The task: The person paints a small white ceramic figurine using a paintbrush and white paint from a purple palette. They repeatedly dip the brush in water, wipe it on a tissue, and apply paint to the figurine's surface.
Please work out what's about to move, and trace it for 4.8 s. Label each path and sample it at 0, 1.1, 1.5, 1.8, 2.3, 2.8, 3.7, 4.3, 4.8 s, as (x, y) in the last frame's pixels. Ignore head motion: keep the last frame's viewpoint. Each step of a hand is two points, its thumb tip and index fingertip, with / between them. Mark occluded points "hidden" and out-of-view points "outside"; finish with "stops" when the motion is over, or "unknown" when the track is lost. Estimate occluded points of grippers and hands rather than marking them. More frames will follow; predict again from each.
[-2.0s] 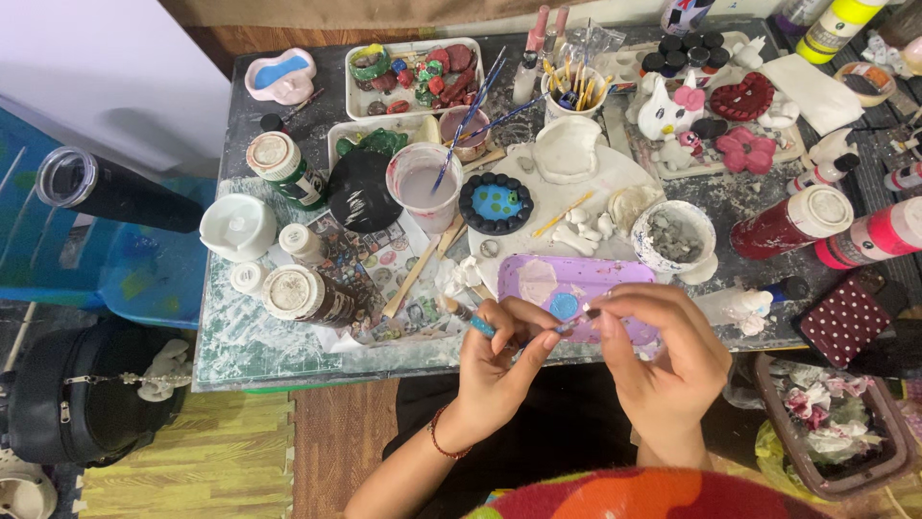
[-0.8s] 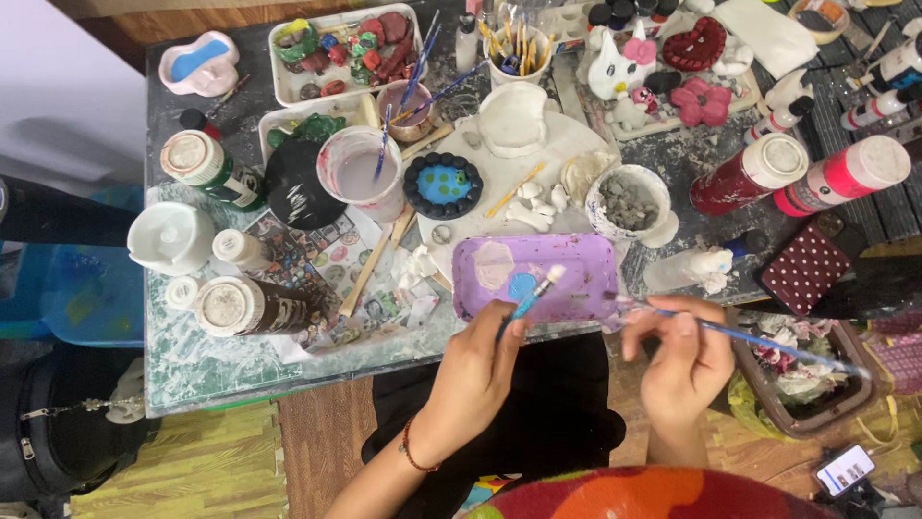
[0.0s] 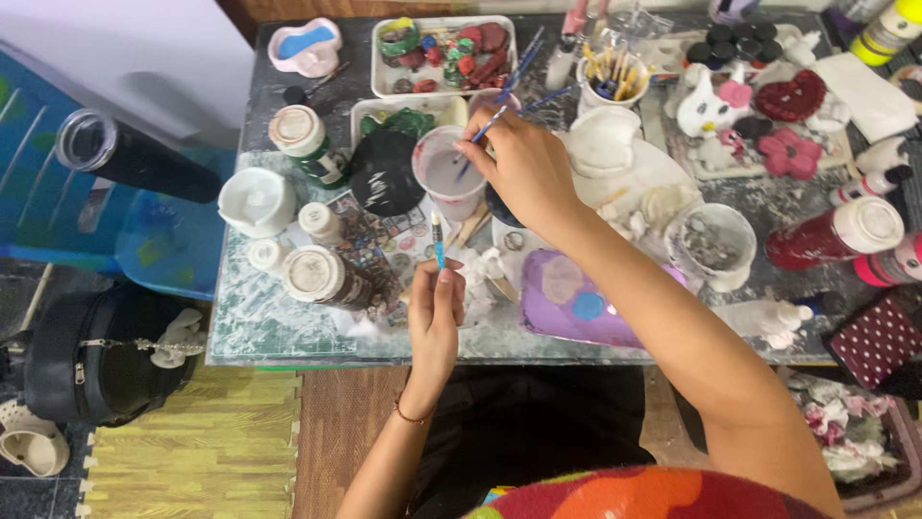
long dark blue paintbrush: (490, 123) (660, 210) (737, 355) (751, 371) (763, 376) (762, 383) (786, 419) (787, 434) (785, 445)
short turquoise-handled brush: (439, 251) (485, 287) (555, 344) (569, 348) (594, 355) (586, 348) (586, 351) (597, 351) (609, 352)
left hand: (445, 272)/(459, 270) (483, 306)/(496, 289) (555, 354)/(562, 340) (564, 353)/(573, 341) (583, 357)/(592, 343) (584, 358)/(585, 341) stops
right hand: (460, 144)/(474, 140) (614, 203)/(611, 200) (738, 344)/(715, 341) (751, 363)/(729, 354) (761, 372)/(736, 368) (780, 378)/(750, 385) (782, 406)/(764, 395) (790, 421)/(782, 407) (786, 423)/(774, 410)

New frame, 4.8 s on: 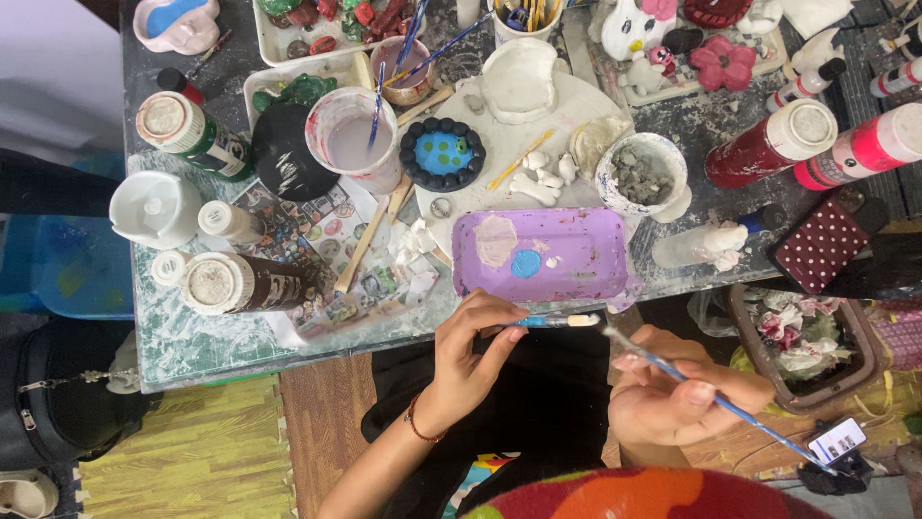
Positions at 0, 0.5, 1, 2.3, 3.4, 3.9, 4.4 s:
long dark blue paintbrush: (716, 398) (709, 364) (635, 325) (636, 320) (627, 317) (620, 323) (643, 310)
short turquoise-handled brush: (542, 321) (490, 287) (430, 258) (412, 282) (415, 276) (418, 277) (409, 271)
left hand: (522, 328)/(514, 319) (480, 298)/(477, 286) (428, 271)/(428, 246) (419, 278)/(404, 254) (432, 283)/(402, 238) (431, 284)/(401, 241) (431, 283)/(401, 250)
right hand: (714, 377)/(706, 360) (700, 343)/(704, 335) (611, 312)/(629, 310) (615, 306)/(638, 304) (604, 301)/(621, 300) (593, 303)/(612, 303) (636, 301)/(647, 305)

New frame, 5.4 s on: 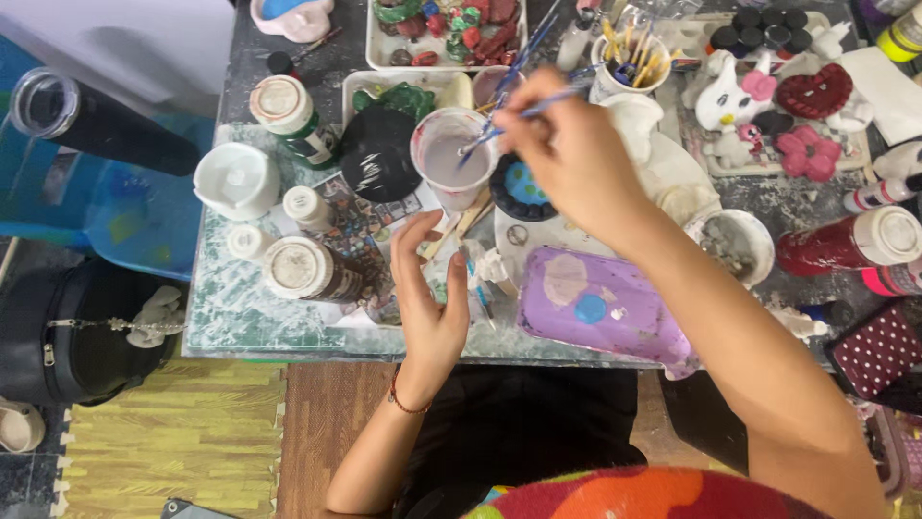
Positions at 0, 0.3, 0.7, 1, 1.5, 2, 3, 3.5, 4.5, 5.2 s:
long dark blue paintbrush: (526, 114) (500, 111) (505, 86) stops
brown paint bottle with white cap: (313, 272) (313, 272) (313, 272) (313, 272) (313, 272) (339, 269) (394, 260) (397, 270) (345, 348) (316, 271)
left hand: (460, 257)/(437, 220) (439, 227)/(432, 186) (427, 198)/(422, 191) (418, 154)/(422, 150) (383, 159)/(371, 152) (348, 252)/(315, 191) (399, 264)/(374, 203) (365, 250)/(378, 214) (247, 358)/(305, 308) (234, 266)/(198, 182)
right hand: (497, 122)/(512, 116) (490, 109)/(517, 86) (628, 107)/(641, 81) (592, 140)/(600, 120) (594, 155)/(600, 137) (542, 211)/(541, 188) (375, 304)/(399, 223) (363, 315)/(389, 240) (328, 347)/(296, 328) (309, 291)/(298, 256)

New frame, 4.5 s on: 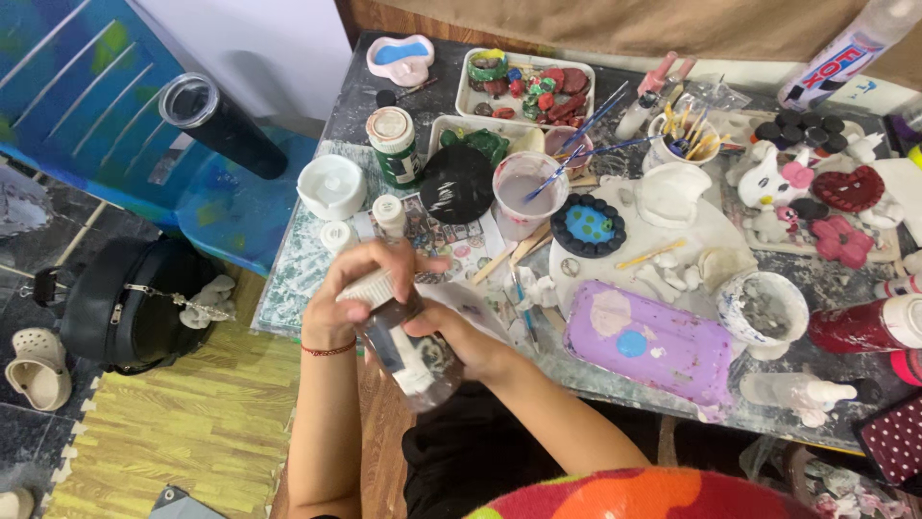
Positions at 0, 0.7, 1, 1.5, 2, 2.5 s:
brown paint bottle with white cap: (403, 339) (373, 264) (370, 221) (377, 245) (322, 263) (357, 267)
left hand: (364, 307)/(409, 279) (369, 232)/(362, 163) (363, 188)/(344, 124) (388, 204)/(357, 162) (341, 240)/(314, 227) (388, 254)/(368, 235)
right hand: (409, 323)/(372, 308) (409, 269)/(395, 243) (439, 218)/(389, 229) (446, 236)/(430, 230) (396, 366)/(406, 329) (403, 369)/(408, 336)

